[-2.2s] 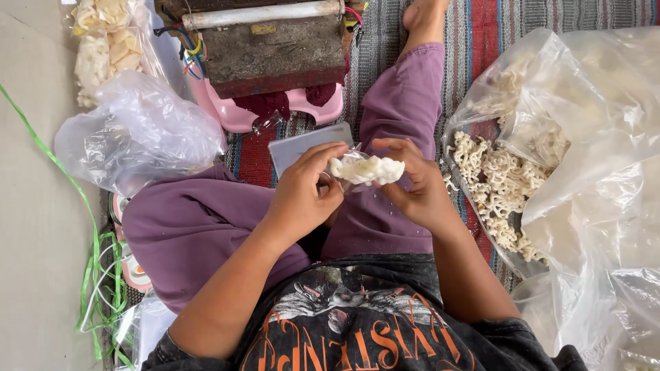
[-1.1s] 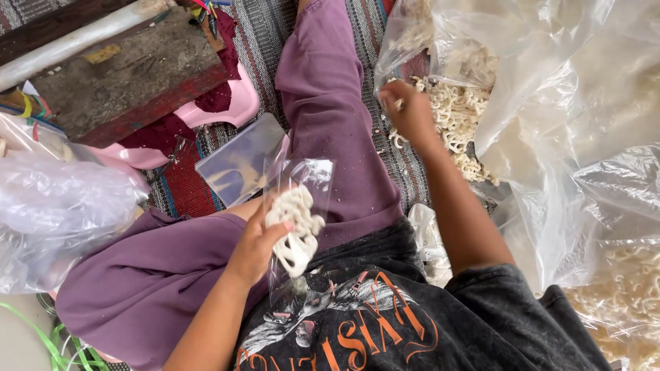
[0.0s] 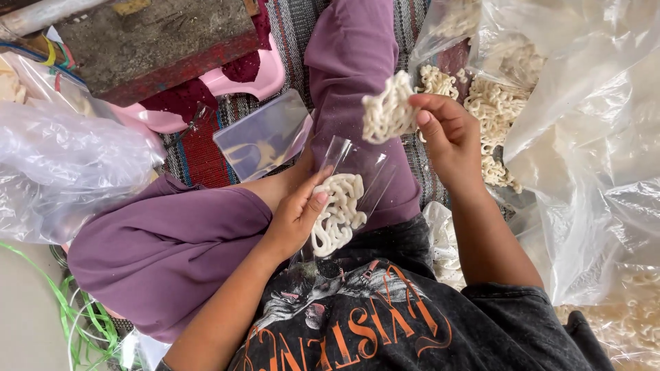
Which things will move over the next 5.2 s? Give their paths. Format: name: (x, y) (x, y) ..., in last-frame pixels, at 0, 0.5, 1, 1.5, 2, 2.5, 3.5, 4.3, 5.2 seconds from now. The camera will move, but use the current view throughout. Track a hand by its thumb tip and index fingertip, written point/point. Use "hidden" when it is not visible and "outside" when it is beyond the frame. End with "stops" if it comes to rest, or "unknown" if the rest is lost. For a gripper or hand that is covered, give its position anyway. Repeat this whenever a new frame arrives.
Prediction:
small clear plastic bag: (341, 201) (342, 204) (352, 221) (340, 217) (325, 172) (330, 180) (319, 200) (255, 155) (172, 68)
white curly cracker: (336, 213) (335, 224) (348, 236) (332, 236) (306, 184) (319, 189) (313, 214) (256, 157) (184, 91)
white curly cracker: (390, 107) (346, 183) (351, 211) (341, 218) (316, 172) (335, 180) (318, 199) (255, 148) (157, 46)
small cracker piece: hidden hidden hidden hidden (469, 109) (352, 167) hidden hidden hidden
left hand: (324, 193)/(332, 167) (343, 211)/(330, 171) (373, 228)/(362, 176) (336, 230)/(331, 185) (327, 192)/(303, 145) (337, 198)/(321, 150) (284, 189)/(291, 174) (210, 154)/(221, 150) (75, 17)/(91, 24)
right hand: (419, 109)/(409, 98) (360, 193)/(363, 170) (364, 208)/(362, 209) (439, 120)/(453, 114) (467, 99)/(470, 93) (363, 170)/(345, 153) (370, 162)/(367, 157) (299, 136)/(290, 143) outside

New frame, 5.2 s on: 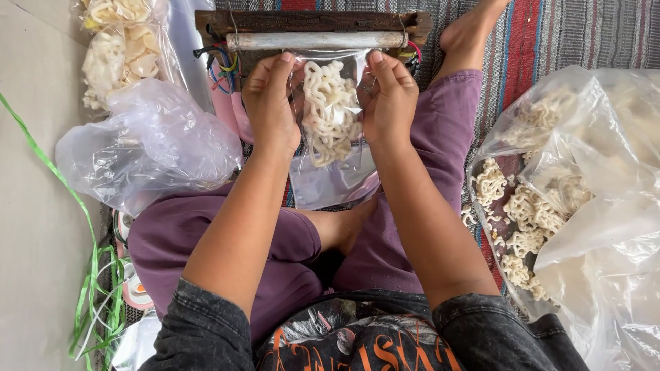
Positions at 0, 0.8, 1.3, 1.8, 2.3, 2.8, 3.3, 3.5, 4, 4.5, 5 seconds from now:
small clear plastic bag: (330, 111) (459, 298) outside hidden hidden hidden hidden hidden hidden hidden hidden
small clear plastic bag: hidden hidden hidden hidden (331, 178) (333, 181) (321, 193) (371, 215) (424, 258) (437, 254) (450, 257)
white curly cracker: (330, 132) (440, 292) outside hidden hidden hidden hidden hidden hidden hidden hidden
white curly cracker: (328, 93) (470, 296) outside hidden hidden hidden hidden hidden hidden hidden hidden
bunch of white curly crackers: hidden hidden hidden hidden hidden hidden (567, 209) (553, 219) (484, 260) (500, 265) (451, 257)
left hand: (287, 54)/(291, 62) (514, 351)/(492, 246) outside (430, 207)/(418, 175) (316, 184)/(308, 163) (306, 175)/(299, 163) (311, 189)/(307, 183) (360, 218)/(365, 209) (409, 241)/(426, 221) (418, 252)/(438, 227) (454, 253)/(461, 203)
right hand: (376, 54)/(375, 59) (439, 321)/(430, 248) outside/(556, 331) (652, 311)/outside (527, 217)/(539, 195) (507, 230)/(514, 209) (551, 225)/(560, 203) (557, 221)/(582, 202) (483, 281)/(488, 254) (504, 284)/(502, 256) (469, 249)/(464, 250)

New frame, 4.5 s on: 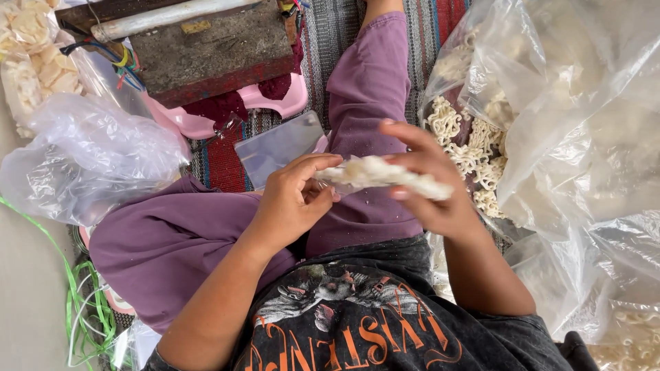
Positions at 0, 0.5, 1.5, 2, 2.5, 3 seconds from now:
small clear plastic bag: (345, 185) (346, 182) (329, 218) (332, 194) (299, 187) (234, 94)
bunch of white curly crackers: (384, 175) (347, 182) (327, 228) (329, 193) (296, 190) (230, 91)
left hand: (328, 188)/(340, 160) (343, 176)/(345, 128) (337, 209)/(338, 184) (301, 189)/(309, 179) (261, 181)/(267, 171) (181, 59)/(187, 66)
right hand: (389, 192)/(385, 166) (365, 171)/(359, 173) (357, 200)/(353, 192) (374, 184)/(370, 183) (341, 182)/(336, 177) (263, 32)/(262, 35)

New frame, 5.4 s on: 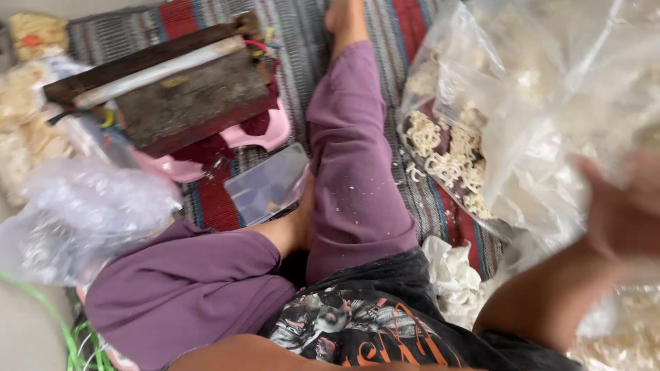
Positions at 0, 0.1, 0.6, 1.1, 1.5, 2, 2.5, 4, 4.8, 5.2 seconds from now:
small clear plastic bag: hidden hidden (269, 186) (263, 184) (280, 209) (279, 236) (299, 220) (347, 209) (356, 223) (350, 238)
white curly cracker: hidden hidden hidden hidden (439, 157) (319, 197) (298, 219) (333, 222) (333, 246) (342, 256)
white curly cracker: hidden hidden hidden hidden hidden hidden hidden (415, 166) (377, 200) (354, 234)
left hand: (407, 295)/(370, 264) (410, 279)/(374, 225) (268, 200)/(247, 180) (233, 203)/(229, 177) (246, 196)/(241, 181) (245, 220)/(243, 213) (283, 222)/(290, 204) (324, 241)/(331, 207) (329, 262)/(332, 221) (345, 271)/(343, 221)
right hand: (562, 191)/(614, 147) (509, 159)/(512, 137) (467, 156)/(498, 147) (482, 176)/(492, 153) (445, 161)/(435, 139) (328, 219)/(322, 192) (312, 230)/(302, 213) (439, 155)/(431, 134) (393, 185)/(390, 165) (358, 218)/(356, 214)

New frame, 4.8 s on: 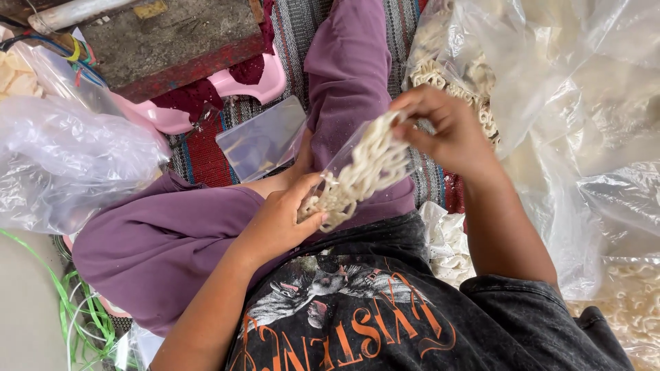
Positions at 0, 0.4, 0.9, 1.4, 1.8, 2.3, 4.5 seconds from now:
small clear plastic bag: (353, 177) (346, 193) (333, 172) (308, 186) (277, 156) (208, 94) hidden
white curly cracker: (328, 202) (337, 212) (325, 185) (302, 193) (271, 160) (212, 104) hidden
white curly cracker: (377, 153) (350, 189) (336, 177) (308, 186) (274, 156) (209, 93) hidden
left hand: (323, 219)/(328, 176) (340, 228)/(339, 176) (324, 197)/(321, 154) (290, 182)/(290, 177) (231, 161)/(239, 158) (151, 78)/(159, 80) (372, 178)/(348, 108)
right hand: (395, 137)/(394, 113) (355, 171)/(354, 167) (376, 147)/(370, 149) (351, 172)/(350, 168) (333, 141)/(324, 144) (235, 38)/(234, 45) (632, 214)/outside

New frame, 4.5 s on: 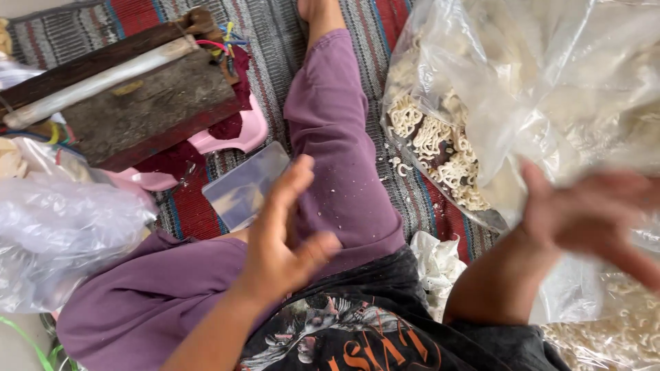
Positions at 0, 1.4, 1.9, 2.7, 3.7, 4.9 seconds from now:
small clear plastic bag: hidden (236, 196) (226, 215) (251, 226) (297, 216) (290, 284)
bunch of white curly crackers: hidden hidden hidden hidden (350, 182) (293, 275)
left hand: (336, 246)/(306, 177) (214, 212)/(187, 192) (201, 227)/(203, 193) (215, 235)/(231, 235) (282, 216)/(284, 193) (276, 278)/(254, 225)
right hand: (600, 255)/(612, 183) (453, 122)/(453, 117) (426, 171)/(413, 145) (425, 170)/(417, 136) (350, 202)/(351, 177) (320, 224)/(308, 213)

